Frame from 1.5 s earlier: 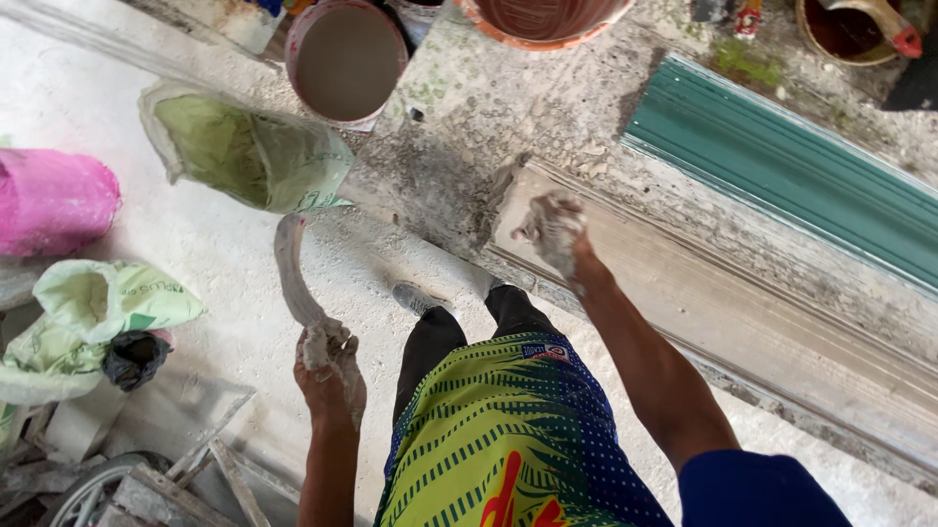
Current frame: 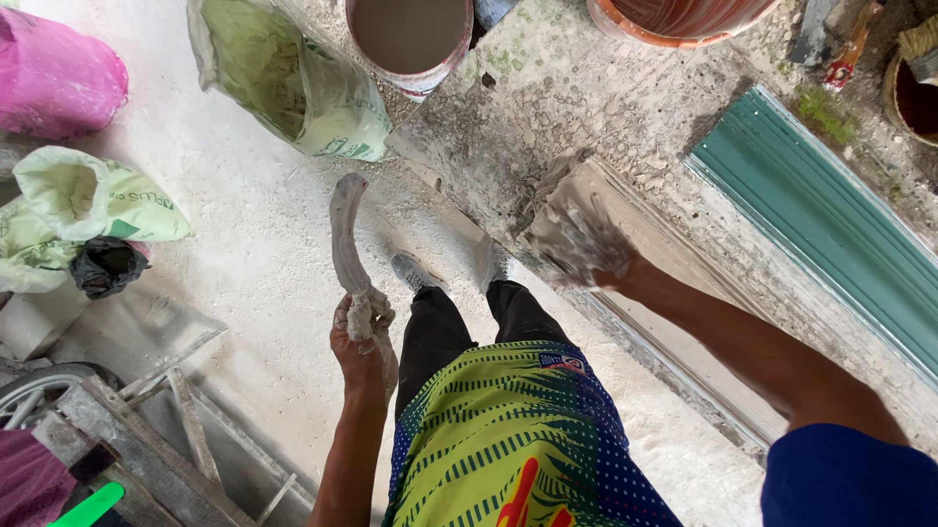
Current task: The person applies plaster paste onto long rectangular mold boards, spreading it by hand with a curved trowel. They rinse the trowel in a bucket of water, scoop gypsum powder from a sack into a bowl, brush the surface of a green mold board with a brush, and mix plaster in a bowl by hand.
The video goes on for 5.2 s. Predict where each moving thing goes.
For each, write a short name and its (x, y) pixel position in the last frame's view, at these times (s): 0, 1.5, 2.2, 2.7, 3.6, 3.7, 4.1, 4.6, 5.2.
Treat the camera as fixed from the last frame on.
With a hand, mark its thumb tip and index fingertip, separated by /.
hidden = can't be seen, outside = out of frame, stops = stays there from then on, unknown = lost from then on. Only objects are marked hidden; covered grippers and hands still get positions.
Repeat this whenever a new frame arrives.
curved pink trowel: (346, 249) (337, 219) (341, 85) (391, 48) hidden hidden hidden hidden hidden
left hand: (357, 300)/(364, 295) (347, 274)/(350, 265) (324, 128)/(332, 131) (391, 60)/(390, 56) (434, 73)/(429, 67) (437, 68)/(435, 62) (446, 51)/(452, 50) (458, 44)/(460, 39) (464, 56)/(455, 32)
right hand: (545, 282)/(526, 234) (548, 277)/(536, 230) (389, 154)/(365, 129) (389, 26)/(381, 28) (428, 49)/(430, 55) (430, 45)/(432, 51) (429, 35)/(431, 41) (423, 50)/(425, 55) (412, 40)/(416, 43)

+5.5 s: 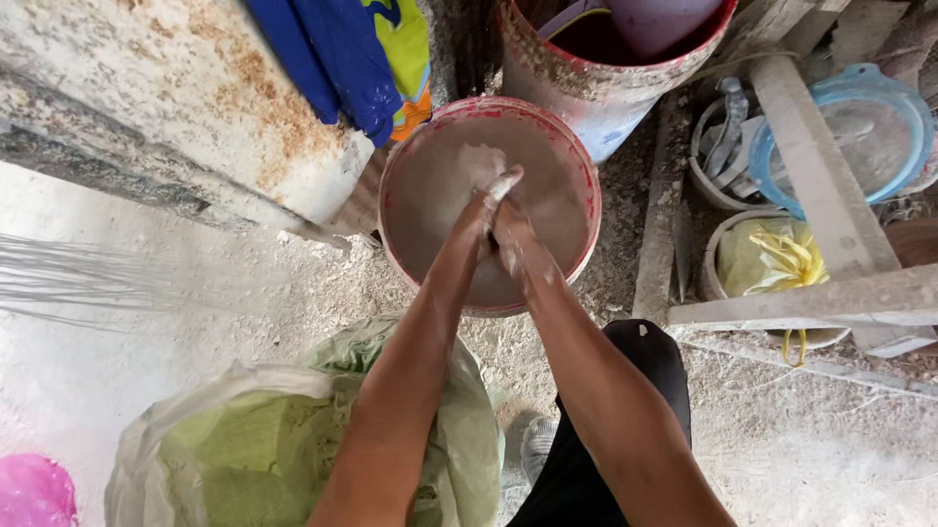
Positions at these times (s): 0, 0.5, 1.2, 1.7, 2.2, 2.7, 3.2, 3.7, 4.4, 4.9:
curved pink trowel: hidden hidden hidden hidden hidden (484, 206) (503, 181) (482, 226) (508, 198) (508, 205)
left hand: (520, 174)/(526, 182) (509, 231)/(503, 219) (500, 224)/(496, 224) (501, 233)/(488, 230) (511, 223)/(512, 243) (496, 207)/(492, 239) (488, 197)/(464, 186) (484, 171)/(468, 161) (514, 215)/(518, 229) (460, 179)/(490, 197)
right hand: (478, 207)/(478, 225) (476, 177)/(485, 191) (462, 187)/(477, 199) (457, 187)/(473, 203) (466, 177)/(474, 170) (464, 164)/(470, 193) (479, 174)/(476, 187) (462, 240)/(469, 259) (521, 137)/(504, 148) (453, 173)/(448, 196)

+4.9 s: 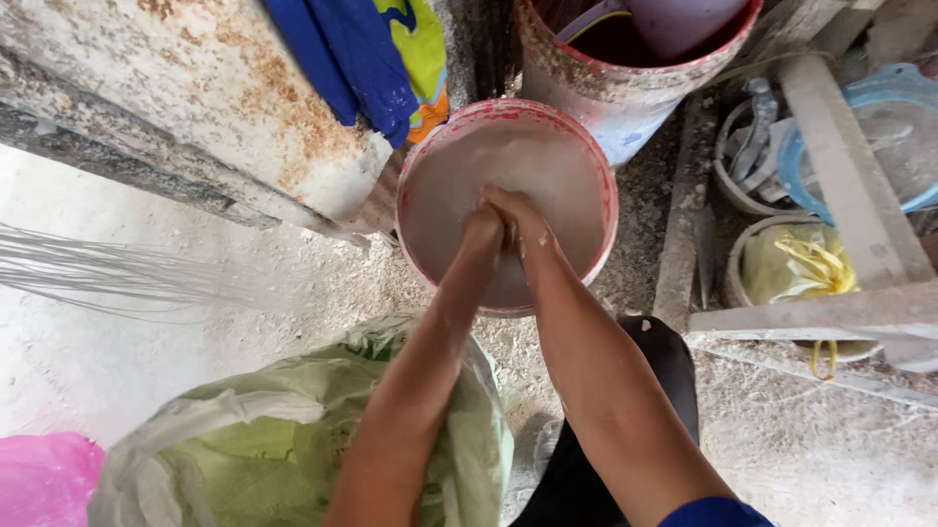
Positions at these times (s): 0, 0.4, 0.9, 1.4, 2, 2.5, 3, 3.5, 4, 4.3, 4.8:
curved pink trowel: (525, 209) (525, 216) (526, 225) (491, 240) outside outside stops
pale green gypsum sack: (300, 439) (300, 439) (300, 439) (300, 439) (300, 439) (300, 439) (300, 439) (300, 439) (367, 477) (355, 468) outside
blue cloth with colorful print: (359, 62) (359, 62) (359, 62) (359, 62) (359, 62) outside outside hidden hidden hidden hidden
left hand: (478, 182)/(508, 199) (562, 282)/(510, 246) (530, 266)/(524, 276) (526, 231)/(532, 250) (353, 86)/(315, 120) (286, 93)/(391, 145) (502, 89)/(571, 118) (367, 462)/(351, 385) (262, 441)/(197, 381) (285, 399)/(286, 395) (74, 478)/(125, 454)
right hand: (470, 176)/(465, 198) (479, 216)/(474, 221) (484, 233)/(486, 232) (505, 271)/(513, 258) outside (468, 250)/(467, 160) (585, 148)/(543, 137) outside/(809, 524) (487, 491)/(518, 476) (442, 498)/(470, 507) outside

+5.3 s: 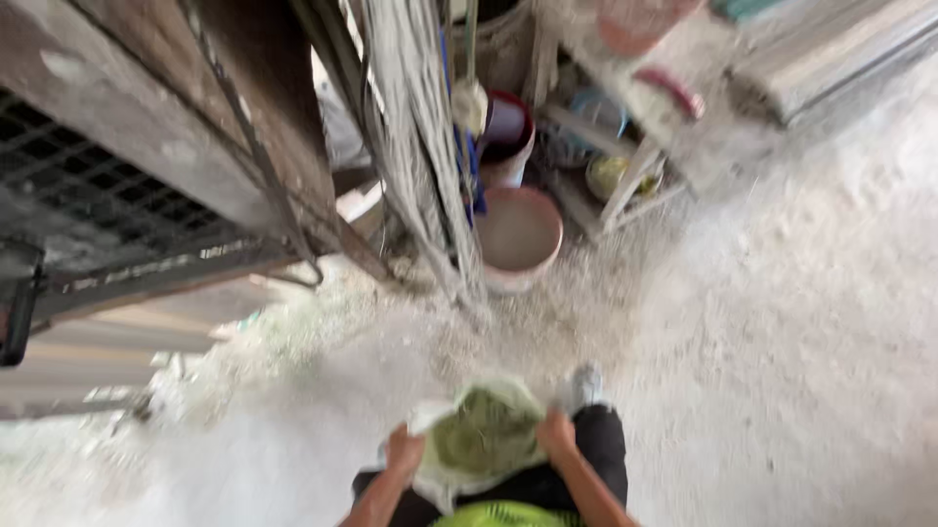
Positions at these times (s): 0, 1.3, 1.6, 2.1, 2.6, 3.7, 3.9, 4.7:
pale green gypsum sack: (479, 435) (394, 370) (390, 373) (403, 369) (411, 334) stops
left hand: (428, 419)/(417, 410) (389, 338)/(380, 299) (389, 356)/(379, 335) (428, 353)/(423, 353) (429, 389)/(420, 385) (557, 402)/(534, 401) (588, 334)/(558, 338) (625, 66)/(607, 88)
right hand: (532, 413)/(530, 401) (441, 344)/(450, 335) (431, 364)/(443, 366) (488, 386)/(490, 388) (674, 313)/(656, 294) (801, 402)/(795, 412) (812, 345)/(799, 356) (871, 238)/(860, 248)

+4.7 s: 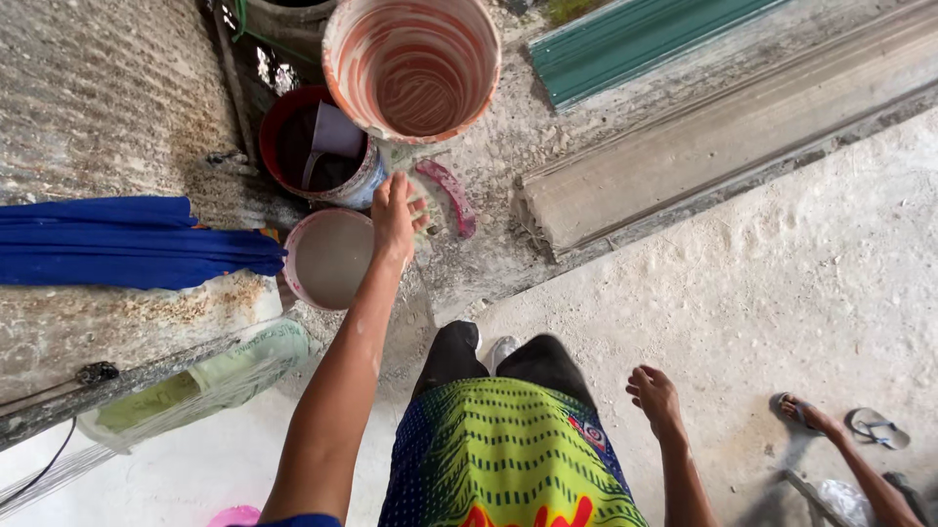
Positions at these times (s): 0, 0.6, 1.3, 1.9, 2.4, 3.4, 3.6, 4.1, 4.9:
curved pink trowel: (451, 193) (451, 193) (451, 193) (483, 251) (422, 87) (406, 41) stops
orange plaster-streaked bucket: (410, 66) (403, 67) (291, 322) (331, 335) (319, 287) (334, 284) (331, 296) (342, 309) (331, 288)
lilac plastic water dipper: (336, 132) (336, 132) (336, 132) (336, 132) (336, 132) (336, 132) (336, 132) (309, 122) (297, 129)
left hand: (400, 171)/(402, 172) (380, 121)/(380, 122) (313, 386)/(300, 387) (313, 391)/(309, 386) (298, 353)/(293, 348) (319, 339)/(316, 338) (319, 348)/(313, 349) (333, 354)/(328, 360) (327, 336)/(320, 339)
right hand: (633, 362)/(633, 360) (645, 314)/(644, 314) (455, 198)/(468, 194) (482, 267)/(498, 263) (424, 110)/(436, 107) (329, 168)/(330, 171) (306, 179)/(314, 190) (322, 157)/(334, 144) (324, 150)/(340, 170)

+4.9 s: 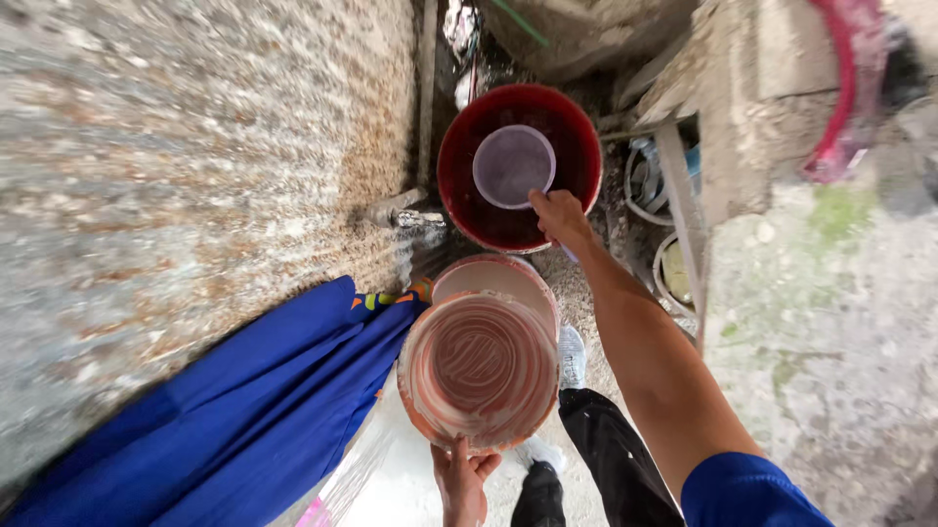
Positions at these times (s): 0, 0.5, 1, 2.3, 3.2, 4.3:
orange plaster-streaked bucket: (478, 369) (481, 308) (465, 328) (466, 401) outside outside
lilac plastic water dipper: (514, 167) (510, 212) (505, 306) (510, 221) (493, 291) hidden
left hand: (461, 435)/(445, 421) (464, 363)/(444, 355) (458, 373)/(444, 370) (456, 446)/(443, 429) outside outside
right hand: (527, 186)/(537, 218) (528, 234)/(554, 235) (536, 303)/(556, 288) (517, 212)/(539, 216) outside outside/(292, 526)

